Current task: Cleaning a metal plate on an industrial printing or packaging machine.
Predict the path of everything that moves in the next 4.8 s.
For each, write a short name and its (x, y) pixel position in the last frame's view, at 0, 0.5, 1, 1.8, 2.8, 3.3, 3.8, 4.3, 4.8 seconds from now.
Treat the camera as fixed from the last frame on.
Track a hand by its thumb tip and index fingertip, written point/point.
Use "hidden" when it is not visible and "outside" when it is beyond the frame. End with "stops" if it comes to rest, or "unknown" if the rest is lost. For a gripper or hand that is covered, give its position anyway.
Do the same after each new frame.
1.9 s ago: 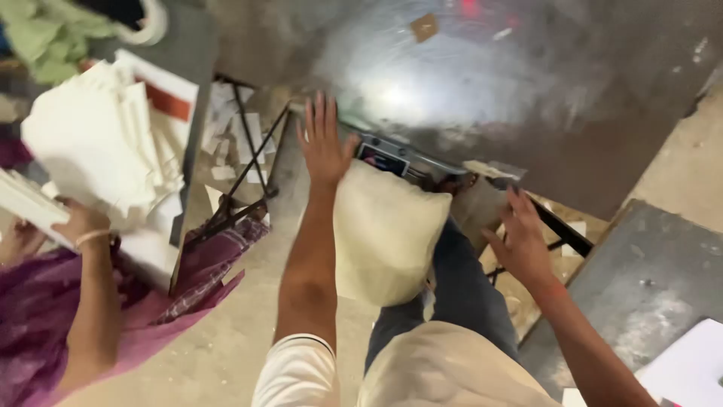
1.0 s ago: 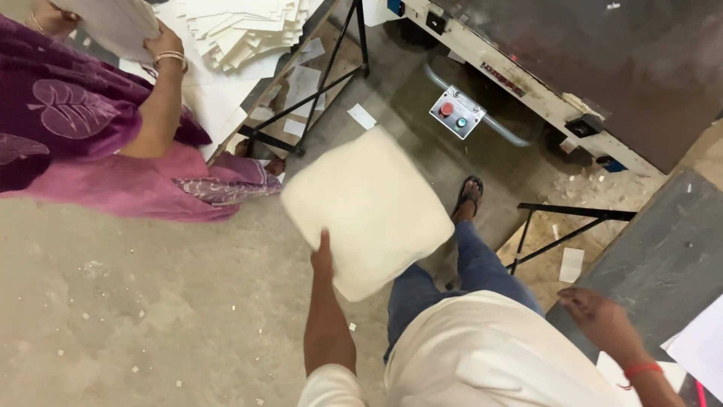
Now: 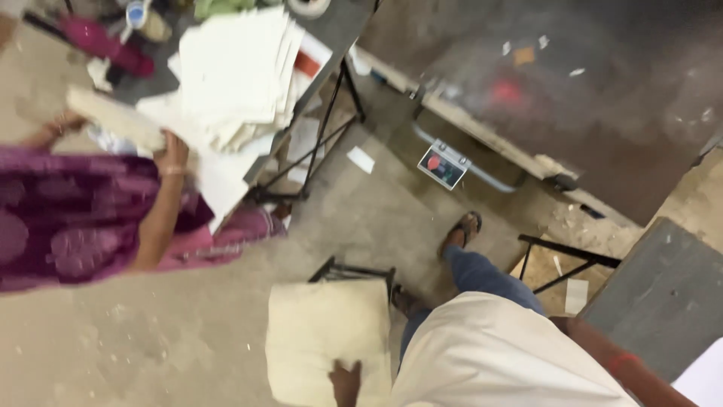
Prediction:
stool with cream cushion: (330, 343) (276, 308) (276, 308) (276, 308) (276, 308) (276, 308) (276, 308) (276, 308) hidden
left hand: (359, 357)/(334, 356) (432, 183)/(434, 199) unknown
right hand: (545, 331)/(541, 323) (534, 244)/(534, 240) (523, 293)/(526, 290) outside outside outside outside (598, 199)/(588, 199) (658, 128)/(668, 140)

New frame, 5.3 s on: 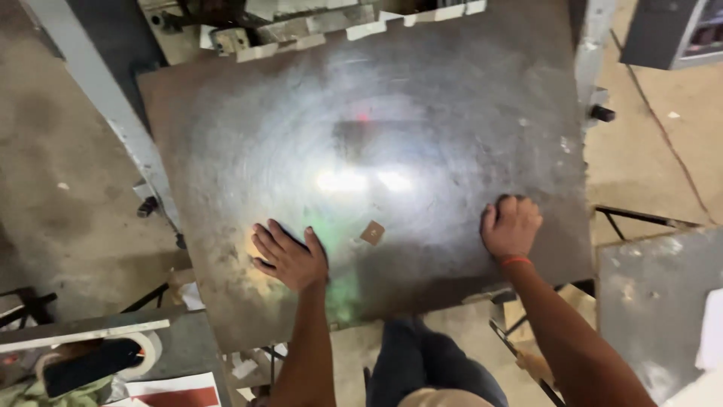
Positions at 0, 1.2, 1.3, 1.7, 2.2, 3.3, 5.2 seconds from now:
left hand: (307, 228)/(267, 221) (310, 220)/(266, 213) (308, 220)/(266, 214) (304, 218)/(268, 209) (303, 214)/(269, 204) (317, 220)/(267, 206) unknown
right hand: (491, 207)/(502, 205) (495, 204)/(502, 204) (494, 202)/(502, 202) (493, 204)/(502, 202) (489, 198)/(497, 196) (477, 235)/(479, 235) (668, 332)/(661, 328)

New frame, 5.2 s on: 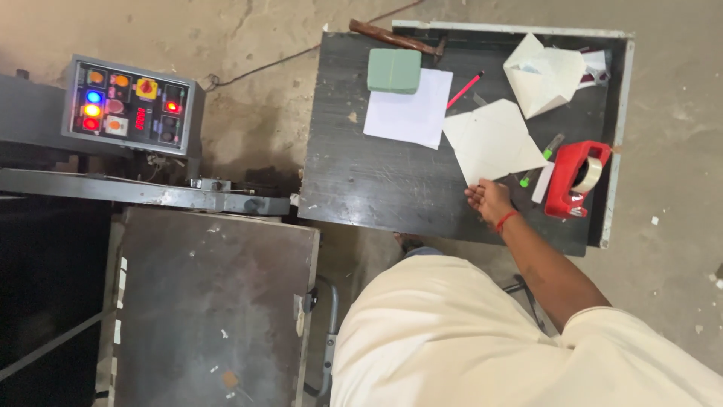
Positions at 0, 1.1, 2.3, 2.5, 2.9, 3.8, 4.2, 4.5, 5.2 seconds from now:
green utility knife: (541, 161) (539, 157) (349, 314) (318, 366) (294, 329) (285, 316) (287, 311) (293, 312) (267, 364)
flat cream envelope blank: (491, 141) (468, 247) stops
right hand: (481, 180)/(477, 183) (518, 177)/(528, 180) (365, 321)/(365, 319) (327, 368)/(334, 367) (304, 337)/(304, 331) (282, 330)/(285, 320) (286, 325)/(281, 317) (289, 328)/(284, 320) (258, 372)/(254, 371)

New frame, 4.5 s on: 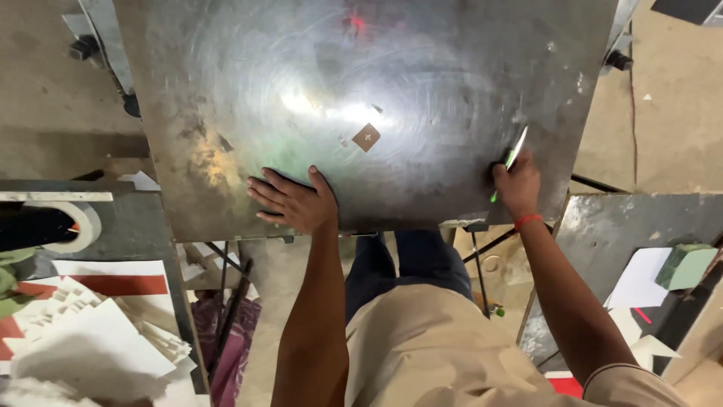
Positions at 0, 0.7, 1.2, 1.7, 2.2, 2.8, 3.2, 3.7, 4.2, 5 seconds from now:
green utility knife: (511, 161) (456, 142) (467, 114) (466, 114) (487, 99) (398, 127) (392, 125) (405, 141) (354, 158) (357, 164)
right hand: (500, 164)/(513, 158) (468, 147)/(460, 132) (475, 121)/(459, 110) (474, 119)/(458, 112) (493, 107)/(477, 98) (402, 141)/(407, 136) (396, 138)/(405, 133) (410, 155)/(419, 150) (359, 173)/(364, 159) (364, 181)/(371, 173)

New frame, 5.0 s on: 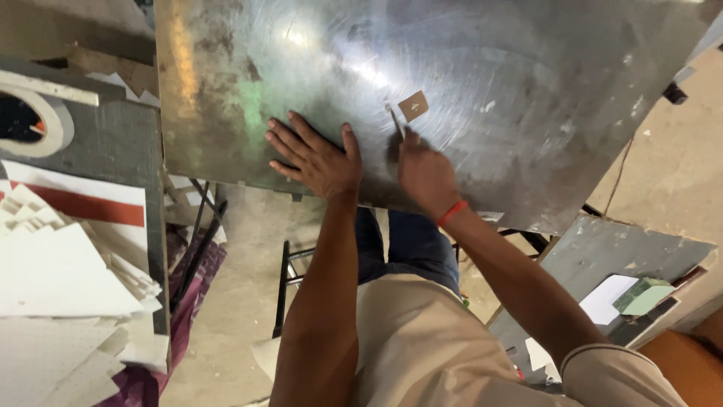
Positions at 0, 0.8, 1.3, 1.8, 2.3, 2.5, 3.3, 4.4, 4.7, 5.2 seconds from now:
green utility knife: (399, 127) (533, 168) (547, 175) (538, 185) stops
small scrap of pale tape: (387, 105) (387, 105) (387, 105) hidden hidden hidden hidden (455, 315) (470, 350) (502, 345)
left hand: (343, 125)/(286, 115) (343, 123)/(284, 110) (375, 134)/(367, 116) (386, 96)/(372, 87) (381, 100)/(371, 100) (378, 110)/(370, 110) (374, 103)/(363, 101) (446, 301)/(454, 301) (461, 336)/(470, 331) (492, 356)/(493, 356)
right hand: (403, 148)/(411, 141) (524, 171)/(539, 169) (518, 193)/(549, 181) (485, 239)/(503, 218) (485, 239)/(499, 218) (482, 238)/(496, 216) (473, 239)/(489, 220) (504, 359)/(480, 336) (497, 394)/(486, 381) (522, 377)/(519, 378)

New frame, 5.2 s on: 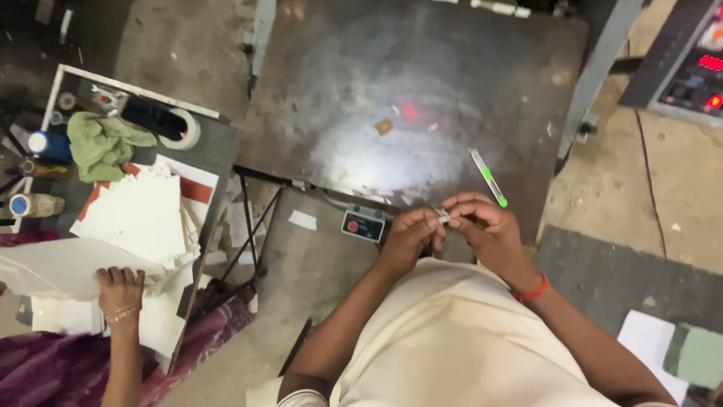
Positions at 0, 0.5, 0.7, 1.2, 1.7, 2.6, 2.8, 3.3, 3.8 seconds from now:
small scrap of pale tape: (443, 216) (464, 271) (473, 299) (376, 251) (335, 258) hidden hidden hidden hidden
left hand: (435, 221)/(441, 232) (456, 276)/(459, 289) (460, 298)/(465, 307) (372, 264)/(380, 267) (322, 265)/(316, 267) (326, 172)/(323, 175) (328, 173)/(327, 176) (333, 173)/(330, 169) (403, 135)/(392, 131)
right hand: (455, 224)/(450, 219) (477, 265)/(474, 264) (476, 251)/(472, 250) (399, 268)/(398, 259) (347, 257)/(349, 263) (452, 191)/(447, 206) (455, 209)/(463, 220) (453, 200)/(454, 201) (446, 182)/(456, 195)

